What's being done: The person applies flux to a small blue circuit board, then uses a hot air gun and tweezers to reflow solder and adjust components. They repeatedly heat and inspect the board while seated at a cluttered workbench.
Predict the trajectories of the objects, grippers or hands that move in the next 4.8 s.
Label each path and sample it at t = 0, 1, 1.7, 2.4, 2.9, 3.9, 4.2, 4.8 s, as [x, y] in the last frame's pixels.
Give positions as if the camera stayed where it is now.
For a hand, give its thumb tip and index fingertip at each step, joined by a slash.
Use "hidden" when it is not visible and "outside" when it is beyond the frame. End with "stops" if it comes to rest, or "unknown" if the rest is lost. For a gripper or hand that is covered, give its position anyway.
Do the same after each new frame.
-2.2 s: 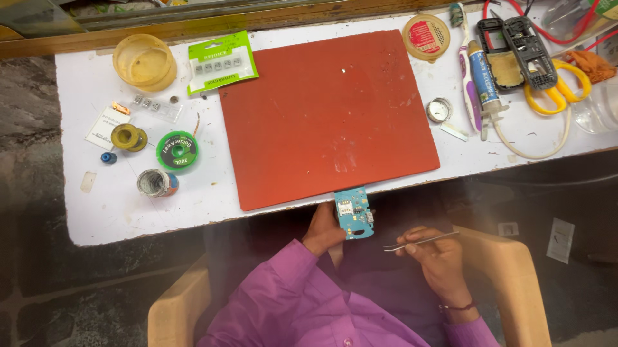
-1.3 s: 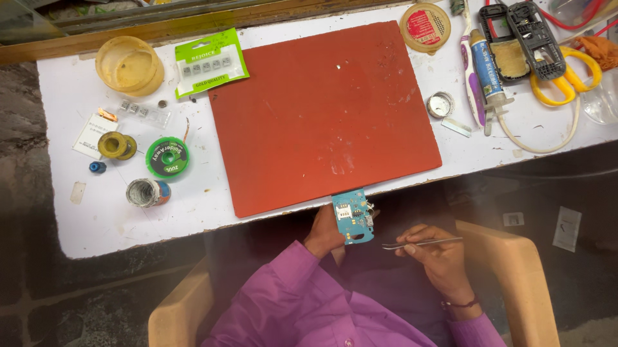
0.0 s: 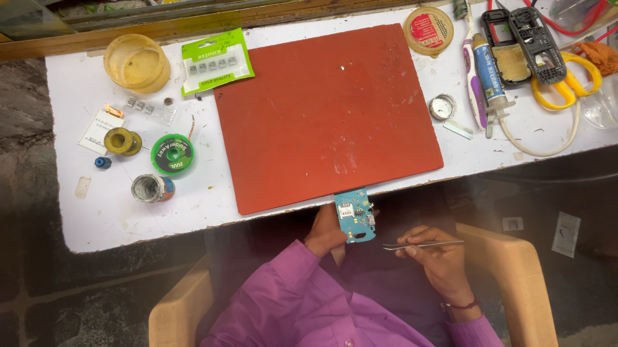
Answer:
metal tweezers: [423, 245] [424, 245] [466, 224] [429, 204] [424, 206] stops
left hand: [354, 206]/[360, 195] [365, 230]/[355, 202] [363, 228]/[354, 198] stops
right hand: [409, 248]/[411, 242] [411, 248]/[413, 242] [464, 228]/[457, 216] [408, 216]/[415, 199] [401, 216]/[408, 201] [404, 222]/[411, 202] [402, 223]/[409, 202] [397, 220]/[404, 201]

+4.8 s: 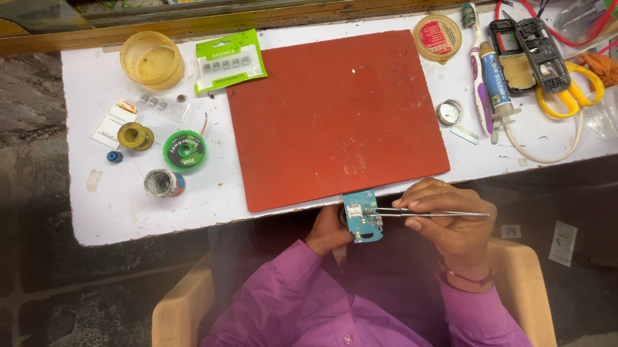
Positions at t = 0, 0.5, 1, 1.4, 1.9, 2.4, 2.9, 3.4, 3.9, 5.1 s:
metal tweezers: [429, 213] [431, 210] [434, 202] [429, 200] stops

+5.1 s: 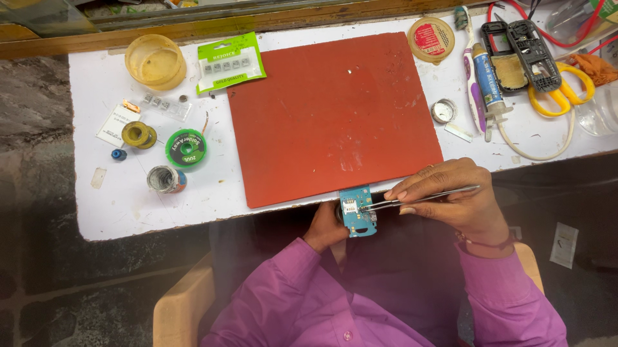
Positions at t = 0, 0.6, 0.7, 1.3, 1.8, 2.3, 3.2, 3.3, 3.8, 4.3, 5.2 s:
metal tweezers: [421, 199] [421, 199] [421, 199] [423, 199] [424, 199] [440, 195] [427, 208] stops
right hand: [404, 213]/[400, 196] [402, 213]/[400, 197] [403, 214]/[401, 197] [405, 214]/[403, 196] [405, 214]/[404, 196] [420, 208]/[424, 193] [403, 219]/[413, 204] [403, 219]/[412, 204] [403, 219]/[412, 206] [404, 218]/[414, 204] [406, 218]/[417, 203]

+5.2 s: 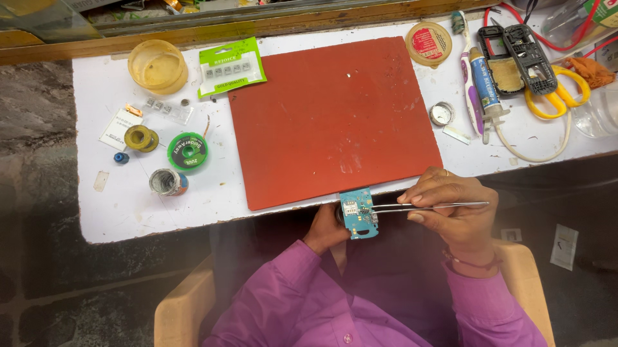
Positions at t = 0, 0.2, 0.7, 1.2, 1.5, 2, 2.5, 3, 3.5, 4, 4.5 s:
metal tweezers: [430, 206] [429, 206] [425, 206] [429, 200] [428, 197] [424, 196] [424, 195] [426, 194] [430, 199] [425, 200] [431, 199]
right hand: [406, 219]/[417, 204] [406, 220]/[415, 204] [401, 217]/[410, 203] [406, 212]/[411, 198] [409, 212]/[410, 196] [406, 210]/[406, 197] [407, 213]/[405, 196] [409, 212]/[408, 193] [407, 214]/[413, 195] [403, 216]/[407, 198] [407, 215]/[414, 197]

